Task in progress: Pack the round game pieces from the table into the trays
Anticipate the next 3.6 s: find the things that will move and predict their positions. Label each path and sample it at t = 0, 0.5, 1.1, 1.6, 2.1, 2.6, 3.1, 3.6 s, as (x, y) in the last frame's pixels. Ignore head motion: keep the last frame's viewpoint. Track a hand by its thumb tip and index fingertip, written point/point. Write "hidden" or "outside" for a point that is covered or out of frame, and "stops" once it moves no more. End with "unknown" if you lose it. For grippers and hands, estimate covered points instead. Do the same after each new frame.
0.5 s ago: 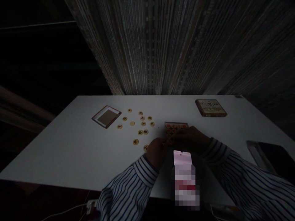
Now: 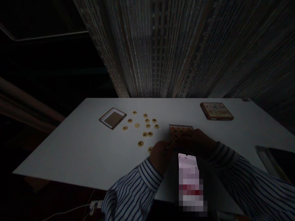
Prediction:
round wooden chess piece: (137, 125) (137, 125) (137, 125) (137, 125) (137, 125) (134, 125) (135, 133) (135, 135)
left hand: (171, 147)/(172, 144) (141, 150)/(142, 146) (134, 152)/(134, 147) (134, 130)/(134, 125) (138, 127)/(140, 125) (133, 122)/(137, 126) (123, 131)/(128, 133) (123, 135)/(126, 132)

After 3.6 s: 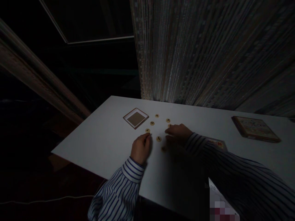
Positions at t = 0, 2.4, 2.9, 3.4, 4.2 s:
round wooden chess piece: (147, 131) (147, 131) (147, 131) (147, 130) (189, 149)
left hand: (150, 137)/(151, 134) (192, 153)/(190, 150) (163, 142)/(162, 139) (148, 131)/(147, 129) (193, 155)/(191, 147)

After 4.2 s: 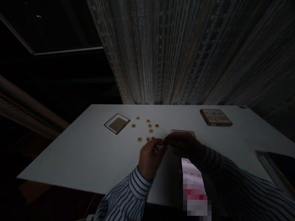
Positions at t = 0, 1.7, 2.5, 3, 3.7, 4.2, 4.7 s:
round wooden chess piece: (140, 139) (140, 139) (140, 139) (140, 139) (140, 139) (140, 137) (165, 138)
left hand: (164, 147)/(163, 141) (172, 153)/(174, 149) (178, 161)/(181, 153) (177, 162)/(182, 156) (137, 145)/(137, 140) (141, 140)/(141, 136) (167, 143)/(166, 136)
right hand: (166, 142)/(164, 142) (177, 143)/(174, 141) (204, 153)/(199, 147) (203, 153)/(197, 147) (167, 144)/(161, 142) (157, 139)/(153, 137) (169, 138)/(168, 138)

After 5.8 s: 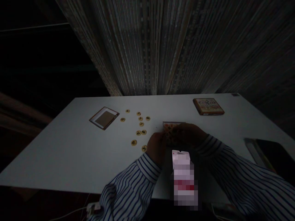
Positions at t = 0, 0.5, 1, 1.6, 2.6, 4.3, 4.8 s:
left hand: (165, 137)/(167, 135) (164, 137)/(166, 134) (165, 139)/(167, 134) (143, 141)/(146, 136) (131, 127)/(133, 124) (164, 140)/(165, 135) (163, 140)/(164, 135)

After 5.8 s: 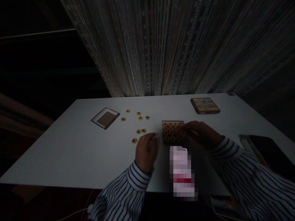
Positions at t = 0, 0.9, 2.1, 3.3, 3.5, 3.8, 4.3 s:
left hand: (155, 139)/(156, 135) (140, 150)/(140, 147) (139, 150)/(141, 147) (126, 141)/(126, 136) (122, 132)/(122, 127) (125, 115)/(124, 111) (130, 112)/(130, 111)
right hand: (186, 131)/(180, 129) (193, 141)/(189, 139) (193, 142)/(189, 140) unknown

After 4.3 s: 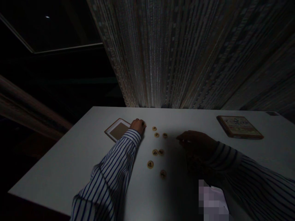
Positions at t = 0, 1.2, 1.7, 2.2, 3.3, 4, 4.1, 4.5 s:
round wooden chess piece: (144, 124) (214, 167) (225, 167) hidden hidden hidden hidden hidden
left hand: (145, 126)/(145, 125) (212, 176)/(210, 166) (222, 174)/(224, 167) (198, 164)/(198, 158) (190, 163)/(188, 156) (150, 140)/(149, 136) (149, 137)/(149, 132) (154, 131)/(156, 127)
right hand: (182, 142)/(175, 141) (228, 185)/(216, 167) (237, 188)/(224, 175) (221, 167)/(213, 161) (216, 165)/(208, 161) (195, 148)/(189, 146) (189, 147)/(184, 144) (185, 145)/(178, 142)

